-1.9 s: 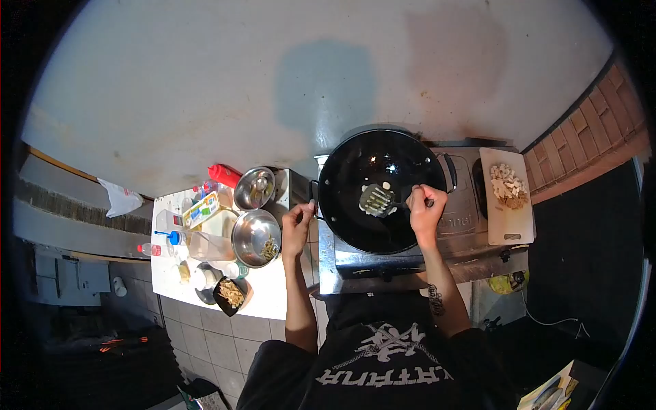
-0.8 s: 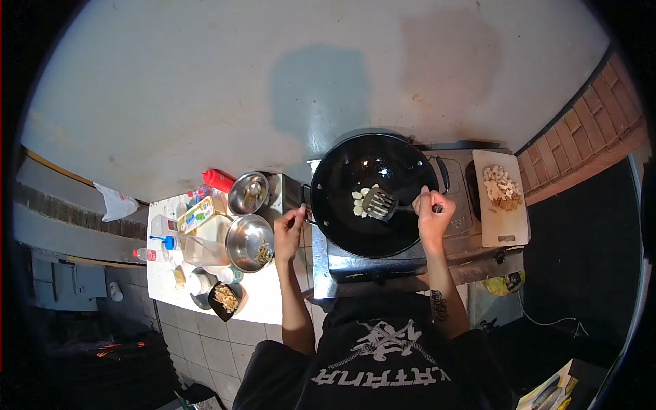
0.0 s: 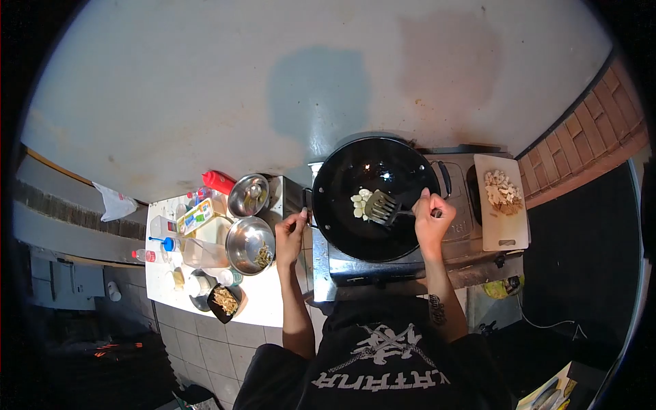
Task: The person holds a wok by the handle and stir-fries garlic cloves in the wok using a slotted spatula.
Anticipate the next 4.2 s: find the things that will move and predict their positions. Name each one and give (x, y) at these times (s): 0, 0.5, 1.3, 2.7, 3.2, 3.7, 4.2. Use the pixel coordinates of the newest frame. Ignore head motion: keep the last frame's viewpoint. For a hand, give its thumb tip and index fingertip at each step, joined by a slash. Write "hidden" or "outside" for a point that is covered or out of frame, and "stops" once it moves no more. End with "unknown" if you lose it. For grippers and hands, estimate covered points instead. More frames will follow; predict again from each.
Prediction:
black slotted spatula: (382, 208) (371, 207) (375, 210) (388, 207) (387, 200) (393, 204) (371, 219)
right hand: (422, 187)/(427, 212) (408, 189)/(414, 210) (411, 188)/(417, 210) (410, 171)/(415, 192) (396, 214)/(413, 231) (420, 223)/(431, 235) (424, 201)/(424, 223)

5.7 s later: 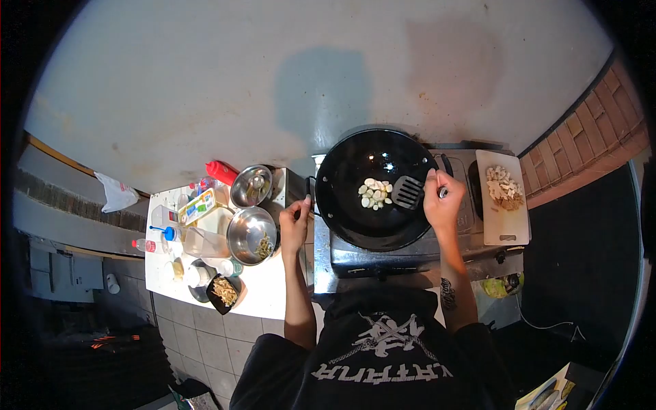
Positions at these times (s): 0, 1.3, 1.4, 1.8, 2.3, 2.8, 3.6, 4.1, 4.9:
black slotted spatula: (407, 192) (416, 194) (411, 196) (385, 187) (408, 174) (371, 200) (375, 195) (385, 195) (379, 201)
right hand: (430, 170)/(437, 189) (432, 165)/(438, 185) (425, 161)/(430, 180) (404, 177)/(415, 197) (428, 200)/(441, 210) (414, 184)/(418, 204) (409, 177)/(411, 196) (431, 179)/(430, 201) (407, 188)/(412, 208)

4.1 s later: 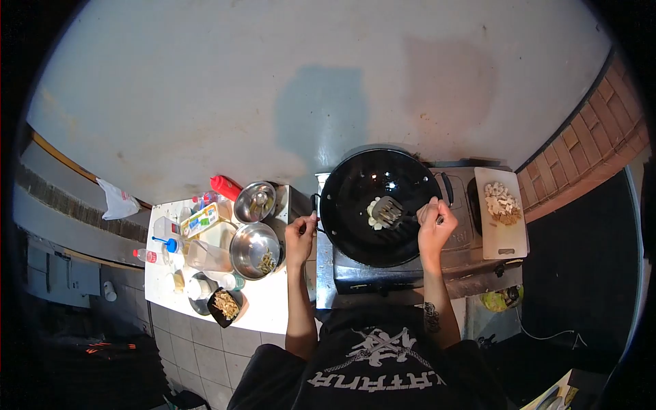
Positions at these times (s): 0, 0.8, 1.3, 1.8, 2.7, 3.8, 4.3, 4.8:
black slotted spatula: (388, 212) (382, 218) (386, 215) (388, 220) (380, 218) (390, 211) (416, 197) (381, 202)
garlic cloves: (376, 213) (371, 211) (369, 216) (370, 214) (373, 213) (377, 209) (389, 205) (355, 205)
right hand: (432, 197)/(431, 218) (409, 206)/(414, 225) (440, 203)/(436, 224) (435, 204)/(435, 228) (426, 201)/(426, 223) (422, 193)/(429, 212) (430, 175)/(442, 196) (400, 179)/(412, 201)

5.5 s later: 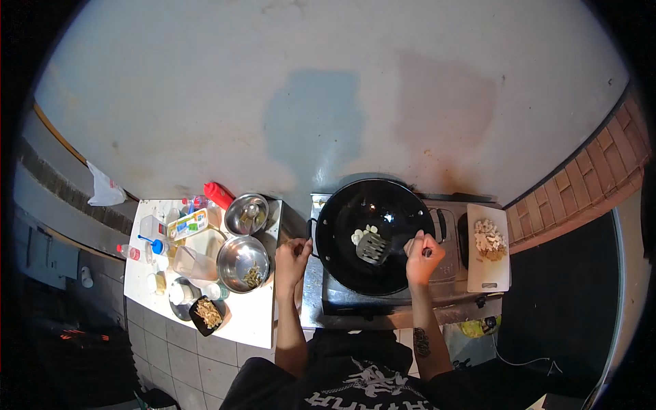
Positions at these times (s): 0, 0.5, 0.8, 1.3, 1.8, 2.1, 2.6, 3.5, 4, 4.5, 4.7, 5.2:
black slotted spatula: (373, 248) (403, 252) (385, 239) (379, 246) (372, 251) (375, 253) (375, 249) (375, 251) (377, 242) (376, 248) stops
garlic cloves: (363, 238) (381, 245) (364, 245) (368, 245) (367, 241) (373, 240) (375, 238) (377, 235) (378, 251) (372, 248) (370, 247) (367, 242)
right hand: (419, 228)/(419, 250) (404, 216)/(414, 231) (404, 212)/(413, 232) (412, 225)/(416, 246) (413, 227)/(412, 248) (415, 233)/(415, 253) (413, 232)/(413, 252) (416, 232)/(413, 252) (424, 222)/(419, 243) (425, 227)/(419, 248) (427, 230)/(423, 251) (429, 235)/(426, 256)

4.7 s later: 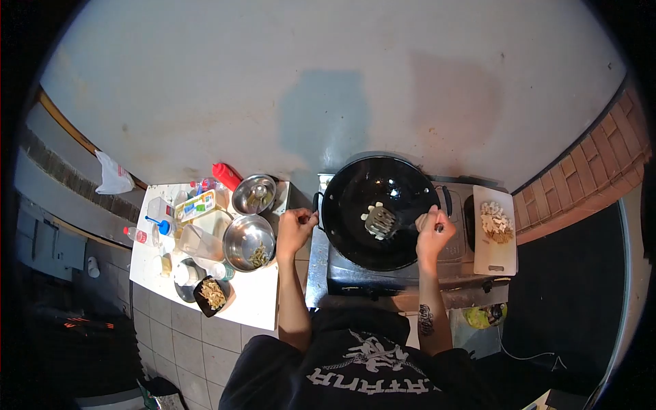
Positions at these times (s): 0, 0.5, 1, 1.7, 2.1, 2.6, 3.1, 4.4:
right hand: (433, 203)/(429, 225) (434, 208)/(432, 230) (434, 197)/(431, 219) (425, 203)/(423, 224) (426, 212)/(424, 234) (433, 219)/(426, 240) (436, 211)/(428, 232) (416, 199)/(412, 220)

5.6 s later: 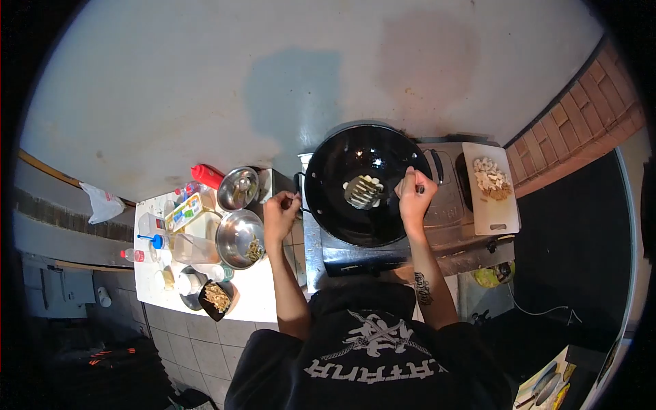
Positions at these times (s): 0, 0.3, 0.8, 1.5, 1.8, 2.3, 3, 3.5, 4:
black slotted spatula: (362, 192) (364, 193) (364, 192) (365, 194) (381, 190) (389, 187) (359, 194) (367, 186) (381, 196)
garlic cloves: (365, 190) (366, 189) (366, 189) (363, 188) (356, 193) (358, 192) (340, 190) (348, 194) (350, 197)
right hand: (408, 165)/(405, 187) (411, 165)/(408, 187) (410, 163)/(408, 185) (421, 158)/(422, 182) (439, 143)/(438, 169) (451, 142)/(450, 163) (399, 148)/(401, 173) (382, 180)/(394, 198) (396, 195)/(412, 205)

